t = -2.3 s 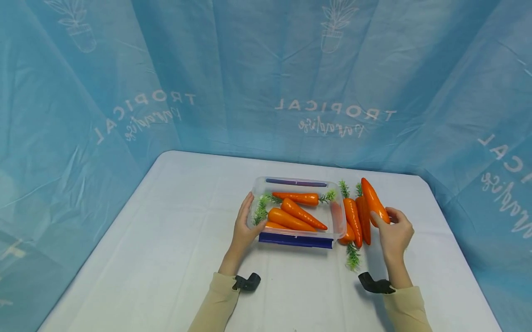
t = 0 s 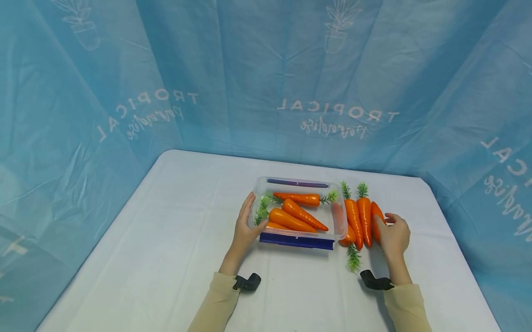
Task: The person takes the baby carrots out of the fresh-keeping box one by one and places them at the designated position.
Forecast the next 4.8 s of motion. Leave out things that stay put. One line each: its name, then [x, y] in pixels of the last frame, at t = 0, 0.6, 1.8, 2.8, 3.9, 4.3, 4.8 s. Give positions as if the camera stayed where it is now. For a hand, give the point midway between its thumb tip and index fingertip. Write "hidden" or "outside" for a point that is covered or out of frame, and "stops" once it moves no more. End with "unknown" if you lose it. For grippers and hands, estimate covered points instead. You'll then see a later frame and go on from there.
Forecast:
orange toy carrot: [303, 215] [303, 215] [303, 215] [302, 214] [304, 201] [308, 197] [338, 192]
right hand: [374, 215] [346, 198] [305, 205] [301, 215] [303, 203] [307, 200] [336, 197]

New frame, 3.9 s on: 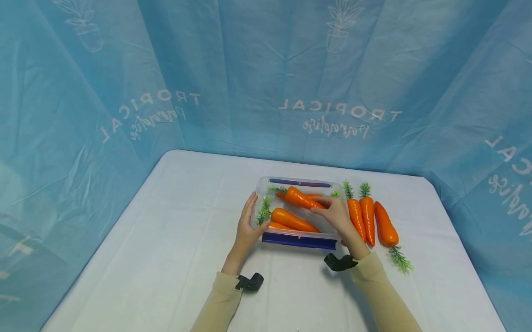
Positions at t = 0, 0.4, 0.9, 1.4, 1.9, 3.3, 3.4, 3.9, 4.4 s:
orange toy carrot: [306, 201] [311, 197] [341, 191] [373, 198] [395, 210] [393, 220] stops
right hand: [305, 203] [309, 200] [339, 197] [371, 203] [392, 213] [389, 226] [389, 226] [384, 212] [355, 201]

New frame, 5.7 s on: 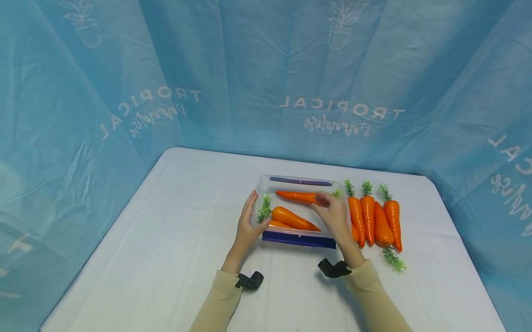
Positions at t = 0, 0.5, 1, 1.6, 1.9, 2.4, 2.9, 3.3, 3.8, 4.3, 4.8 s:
orange toy carrot: [293, 219] [293, 219] [293, 219] [293, 219] [294, 219] [295, 216] [296, 210] [296, 207] [297, 204] [303, 196] [313, 196]
right hand: [307, 198] [299, 208] [296, 216] [296, 220] [297, 221] [298, 217] [299, 211] [299, 209] [302, 204] [309, 199] [318, 200]

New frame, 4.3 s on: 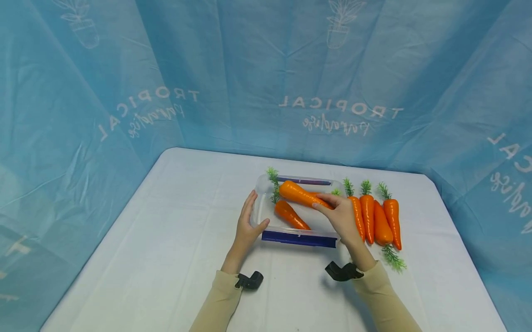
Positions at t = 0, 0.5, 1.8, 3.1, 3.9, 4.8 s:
orange toy carrot: [302, 196] [312, 196] [359, 198] [397, 210] [411, 217] [411, 225]
right hand: [308, 198] [318, 199] [363, 203] [398, 217] [411, 223] [408, 230]

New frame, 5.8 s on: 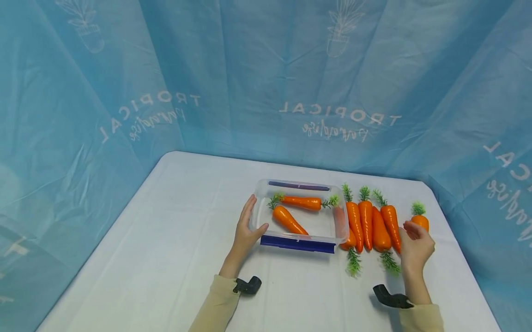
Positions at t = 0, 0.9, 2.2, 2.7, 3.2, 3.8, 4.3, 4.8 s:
orange toy carrot: [288, 220] [288, 220] [288, 220] [288, 220] [288, 223] [287, 222] [287, 217] [289, 204]
right hand: [396, 222] [320, 202] [283, 208] [281, 214] [281, 221] [283, 223] [282, 214] [285, 204]

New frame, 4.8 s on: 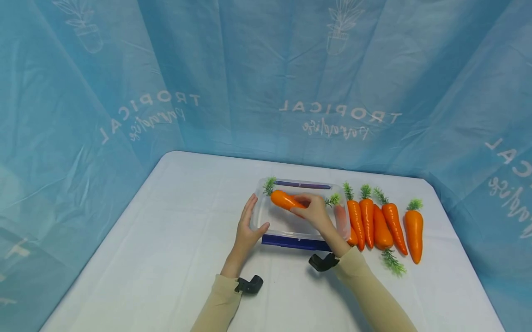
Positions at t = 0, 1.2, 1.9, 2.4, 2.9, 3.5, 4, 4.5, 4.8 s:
orange toy carrot: [290, 203] [342, 189] [363, 207] [358, 214] stops
right hand: [286, 203] [340, 191] [360, 207] [356, 213] [351, 216] [354, 203] [332, 191] [317, 192] [314, 195]

